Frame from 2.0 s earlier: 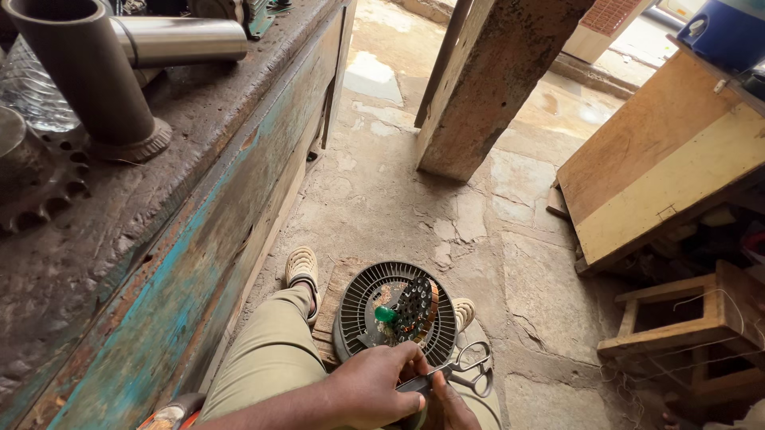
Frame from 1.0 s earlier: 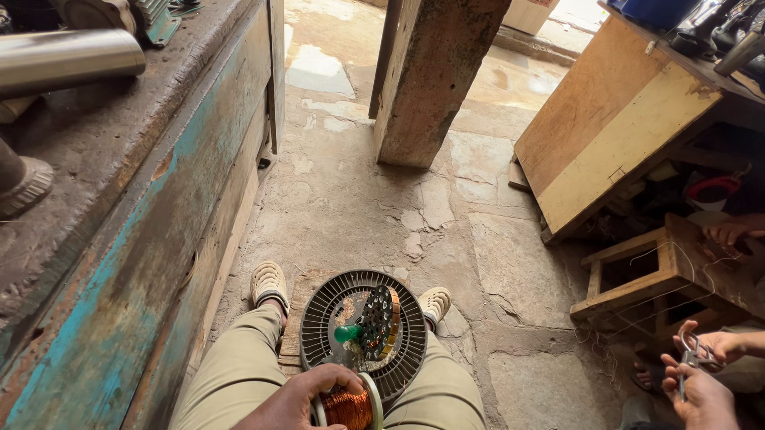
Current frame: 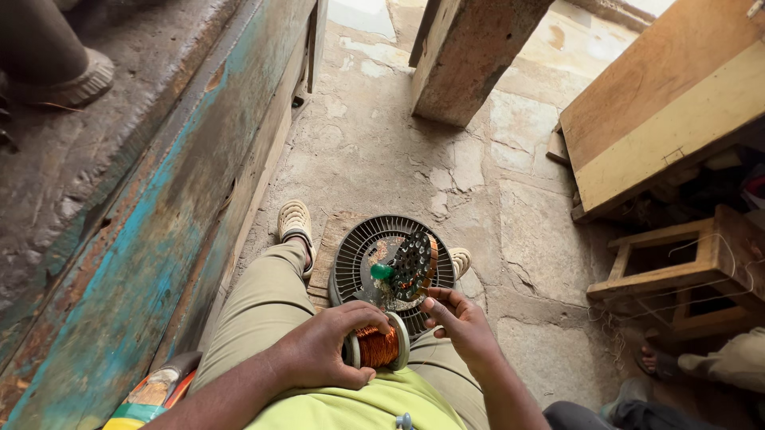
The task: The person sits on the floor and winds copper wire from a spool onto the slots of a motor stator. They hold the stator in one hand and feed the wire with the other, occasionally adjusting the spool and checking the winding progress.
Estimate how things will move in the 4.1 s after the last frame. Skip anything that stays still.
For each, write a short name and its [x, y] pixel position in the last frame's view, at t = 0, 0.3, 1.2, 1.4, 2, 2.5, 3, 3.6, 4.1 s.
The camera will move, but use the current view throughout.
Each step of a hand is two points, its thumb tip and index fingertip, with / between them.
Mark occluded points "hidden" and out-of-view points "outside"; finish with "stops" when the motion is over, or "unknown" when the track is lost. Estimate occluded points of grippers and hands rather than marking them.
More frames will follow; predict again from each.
spool of copper wire: [378, 346] [376, 351] [375, 350] [374, 352] [349, 311] [361, 344] [367, 362] stops
thin copper wire strand: [424, 301] [441, 287] [475, 312] [449, 293] [430, 362] [436, 326] [442, 292] [406, 312] [449, 332]
left hand: [372, 378]/[383, 331] [369, 383]/[384, 334] [368, 383]/[383, 337] [368, 383]/[383, 335] [344, 316]/[347, 287] [342, 347]/[367, 313] [351, 367]/[377, 333] stops
right hand: [430, 303]/[427, 296] [446, 288]/[441, 292] [486, 316]/[476, 314] [458, 298]/[450, 297] [436, 367]/[430, 366] [452, 331]/[458, 294] [450, 294]/[442, 294] [409, 316]/[405, 313] [452, 336]/[449, 338]

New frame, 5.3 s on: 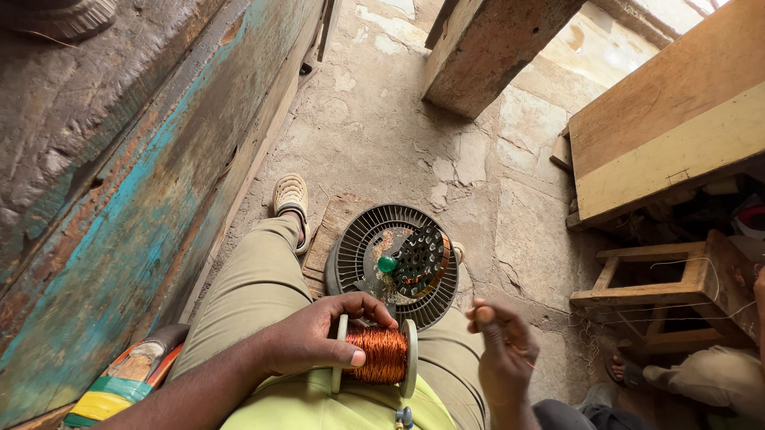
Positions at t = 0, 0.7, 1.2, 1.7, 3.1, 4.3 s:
thin copper wire strand: [477, 309] [414, 279] [424, 373] hidden [431, 316] [518, 308]
right hand: [485, 315]/[478, 307] [422, 289]/[412, 279] [430, 380]/[425, 378] [515, 346]/[514, 319] [435, 321]/[431, 320] [526, 314]/[517, 311]

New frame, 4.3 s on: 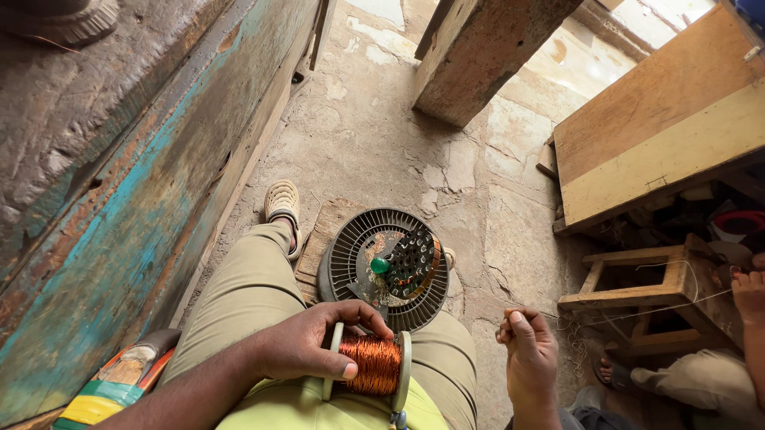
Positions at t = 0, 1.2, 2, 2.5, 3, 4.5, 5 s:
thin copper wire strand: [510, 313] hidden [413, 295] [404, 316] [429, 317] [400, 319] [473, 311]
right hand: [519, 319]/[510, 316] [436, 317]/[441, 295] [415, 301]/[409, 298] [409, 320]/[403, 321] [430, 316]/[425, 320] [410, 320]/[398, 318] [486, 309]/[479, 316]

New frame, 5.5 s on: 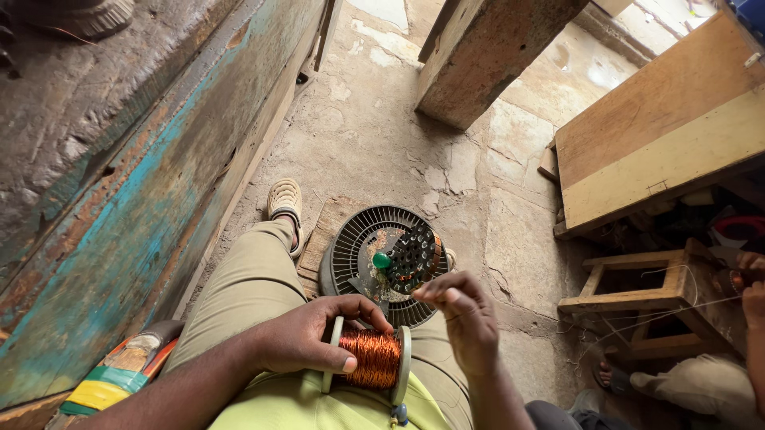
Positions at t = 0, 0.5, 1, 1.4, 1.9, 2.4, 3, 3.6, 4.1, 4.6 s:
spool of copper wire: [368, 360] [366, 355] [367, 357] [366, 359] [366, 357] [366, 359] [367, 355] [374, 318] [364, 322] [364, 325]
thin copper wire strand: [447, 293] [445, 347] [532, 319] [503, 291] [545, 334] [492, 305] [437, 275] [435, 279] [437, 314] [420, 300]
left hand: [353, 367]/[385, 330] [349, 364]/[383, 327] [349, 366]/[383, 329] [349, 367]/[382, 329] [349, 367]/[383, 326] [349, 368]/[383, 328] [349, 365]/[383, 328] [387, 321]/[443, 250] [376, 332]/[440, 260] [376, 331]/[439, 257]
right hand: [453, 295]/[439, 295] [452, 343]/[444, 352] [536, 323]/[526, 322] [504, 295]/[491, 293] [552, 338]/[539, 346] [449, 297]/[468, 271] [435, 280]/[435, 285] [436, 284]/[435, 288] [438, 315]/[436, 320] [419, 309]/[414, 305]

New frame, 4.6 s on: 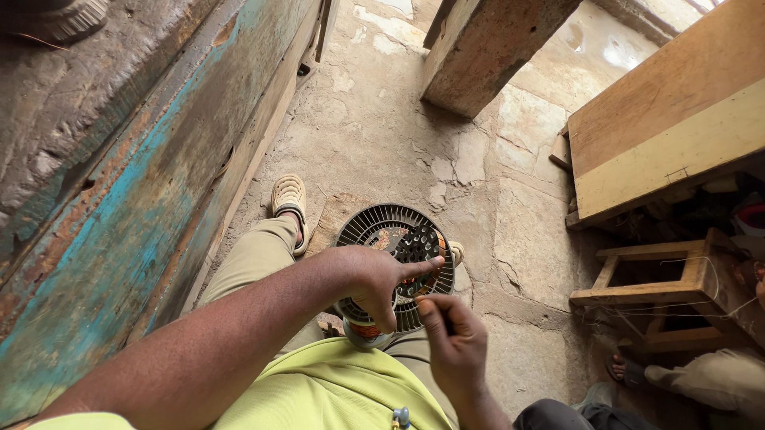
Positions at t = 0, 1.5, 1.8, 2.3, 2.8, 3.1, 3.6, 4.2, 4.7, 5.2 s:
thin copper wire strand: [422, 301] [418, 374] [462, 387] [411, 312] [429, 308] [435, 312] [471, 302] [431, 325] [514, 300] [466, 285]
right hand: [421, 310]/[416, 307] [428, 381]/[429, 381] [462, 387]/[460, 388] [414, 318]/[426, 305] [427, 311]/[430, 317] [435, 313]/[438, 323] [479, 305]/[472, 307] [436, 324]/[426, 327] [518, 300]/[511, 306] [476, 285]/[467, 285]

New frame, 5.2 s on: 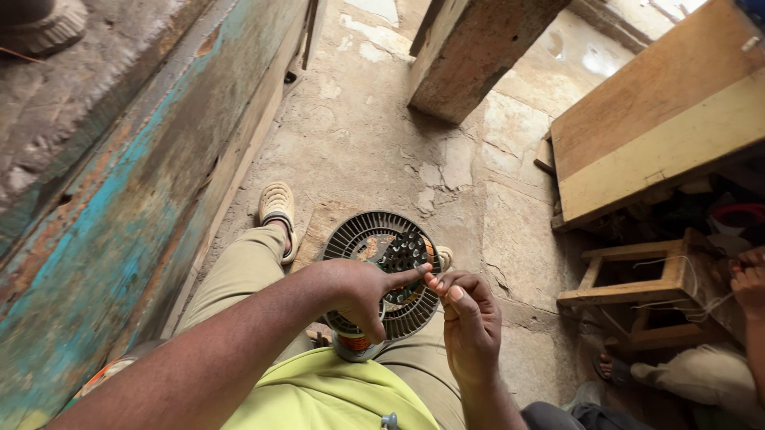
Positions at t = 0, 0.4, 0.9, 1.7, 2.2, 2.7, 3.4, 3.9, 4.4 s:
thin copper wire strand: [453, 289] [404, 320] [415, 307] [428, 290] [408, 294] [431, 323] [438, 286] [428, 328] [391, 347]
right hand: [463, 289]/[454, 289] [407, 322]/[404, 331] [506, 359]/[504, 350] [430, 294]/[431, 290] [408, 301]/[410, 292] [436, 328]/[433, 329] [440, 292]/[431, 283] [431, 334]/[425, 322] [397, 353]/[393, 347]

